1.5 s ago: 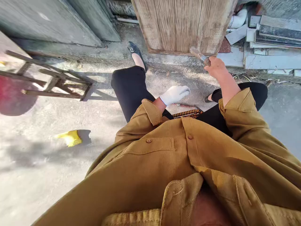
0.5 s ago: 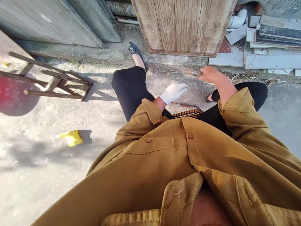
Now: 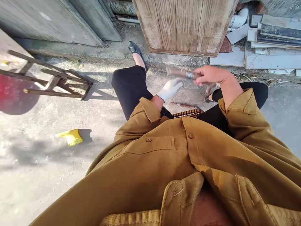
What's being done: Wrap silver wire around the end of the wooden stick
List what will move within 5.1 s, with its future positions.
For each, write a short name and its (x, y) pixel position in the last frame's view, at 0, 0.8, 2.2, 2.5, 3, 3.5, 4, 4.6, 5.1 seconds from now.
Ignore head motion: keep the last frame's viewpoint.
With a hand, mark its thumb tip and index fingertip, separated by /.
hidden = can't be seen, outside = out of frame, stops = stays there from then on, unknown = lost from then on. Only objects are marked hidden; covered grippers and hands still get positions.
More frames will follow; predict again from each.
wooden stick wrapped with silver wire: (192, 75) (193, 80) (197, 81) (192, 94) (200, 68) (199, 74) (199, 78) (197, 70) (195, 94)
left hand: (182, 84)/(184, 87) (182, 85)/(184, 89) (185, 89)/(187, 92) (183, 85)/(184, 88) (188, 92)/(189, 96) (183, 85)/(185, 89) stops
right hand: (192, 85)/(193, 84) (195, 87)/(196, 85) (198, 84)/(200, 86) (195, 97)/(197, 97) (198, 74)/(201, 74) unknown

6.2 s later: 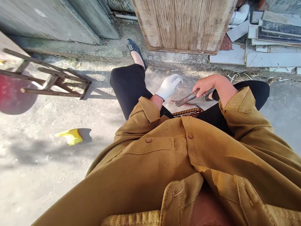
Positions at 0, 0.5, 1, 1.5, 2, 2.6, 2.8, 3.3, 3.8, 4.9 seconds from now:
wooden stick wrapped with silver wire: (194, 95) (197, 68) (195, 95) (200, 65) (194, 96) (198, 68) (195, 89) (197, 64) (195, 94) hidden
left hand: (179, 79)/(181, 84) (186, 86)/(188, 90) (184, 87)/(185, 90) (187, 89)/(188, 92) (183, 85)/(184, 89) (187, 89)/(188, 93) (185, 89)/(185, 93) (186, 84)/(187, 88) (184, 86)/(185, 90) (183, 83)/(183, 87)
right hand: (198, 99)/(198, 98) (194, 74)/(196, 75) (198, 97)/(198, 98) (199, 70)/(201, 72) (198, 98)/(198, 98) (197, 73)/(198, 75) (198, 92)/(199, 92) (195, 71)/(199, 73) (199, 95)/(198, 95) unknown

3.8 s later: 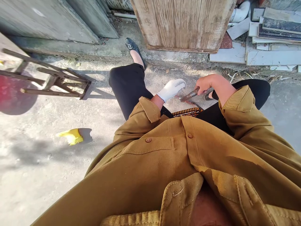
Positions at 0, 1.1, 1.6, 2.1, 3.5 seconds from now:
wooden stick wrapped with silver wire: (195, 93) hidden (194, 85) (191, 74) (195, 75)

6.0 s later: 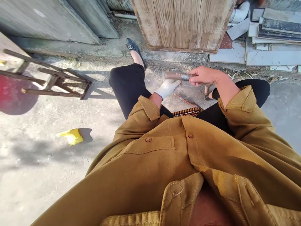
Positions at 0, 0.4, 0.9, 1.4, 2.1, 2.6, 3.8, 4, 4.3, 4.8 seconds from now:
wooden stick wrapped with silver wire: (188, 77) (194, 74) (191, 74) (197, 78) (201, 58) (192, 94) (189, 82) (194, 62) (193, 81) (191, 89)
left hand: (180, 81)/(180, 86) (186, 90)/(186, 93) (185, 83)/(185, 87) (186, 87)/(187, 90) (186, 88)/(187, 92) (182, 84)/(182, 88) (183, 83)/(182, 87) (184, 86)/(186, 90) (186, 91)/(186, 94) (182, 84)/(182, 86)
right hand: (186, 84)/(190, 84) (195, 79)/(196, 79) (190, 82)/(195, 81) (199, 83)/(200, 81) (197, 63)/(200, 65) (195, 98)/(195, 98) (190, 88)/(195, 88) (192, 66)/(196, 69) (195, 85)/(195, 84) (194, 92)/(195, 93)

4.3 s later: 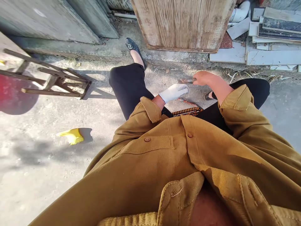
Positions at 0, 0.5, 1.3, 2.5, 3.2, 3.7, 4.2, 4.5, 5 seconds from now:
wooden stick wrapped with silver wire: (193, 80) (191, 88) (191, 95) (191, 84) (192, 96) (197, 58) (193, 95) (191, 76) (195, 79)
left hand: (186, 90)/(186, 94) (182, 83)/(182, 86) (181, 82)/(183, 86) (182, 82)/(182, 85) (182, 86)/(182, 90) (186, 89)/(186, 93) (182, 83)/(183, 87) (181, 82)/(182, 86) (185, 87)/(185, 91)
right hand: (195, 85)/(195, 84) (193, 92)/(195, 93) (194, 98)/(194, 99) (193, 90)/(195, 89) (195, 98)/(196, 99) (192, 64)/(195, 68) (196, 98)/(197, 98) (194, 82)/(193, 84) (197, 84)/(198, 82)

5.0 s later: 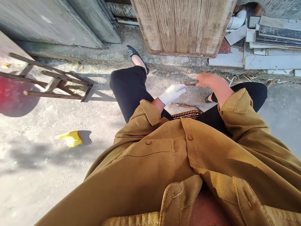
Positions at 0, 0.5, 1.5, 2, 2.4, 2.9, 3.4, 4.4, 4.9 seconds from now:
wooden stick wrapped with silver wire: (195, 83) (191, 75) (190, 92) (194, 90) (190, 93) (195, 81) (190, 92) (193, 90) (197, 83)
left hand: (185, 90)/(186, 94) (183, 88)/(184, 92) (182, 86)/(183, 90) (184, 87)/(184, 91) (180, 84)/(181, 89) (185, 90)/(187, 94) (181, 85)/(181, 89) (184, 87)/(183, 91) (185, 88)/(186, 93)
right hand: (197, 87)/(198, 86) (192, 81)/(193, 84) (193, 95)/(196, 95) (196, 92)/(198, 92) (193, 96)/(195, 96) (196, 85)/(198, 85) (192, 96)/(195, 96) (195, 94)/(198, 94) (197, 86)/(198, 86)

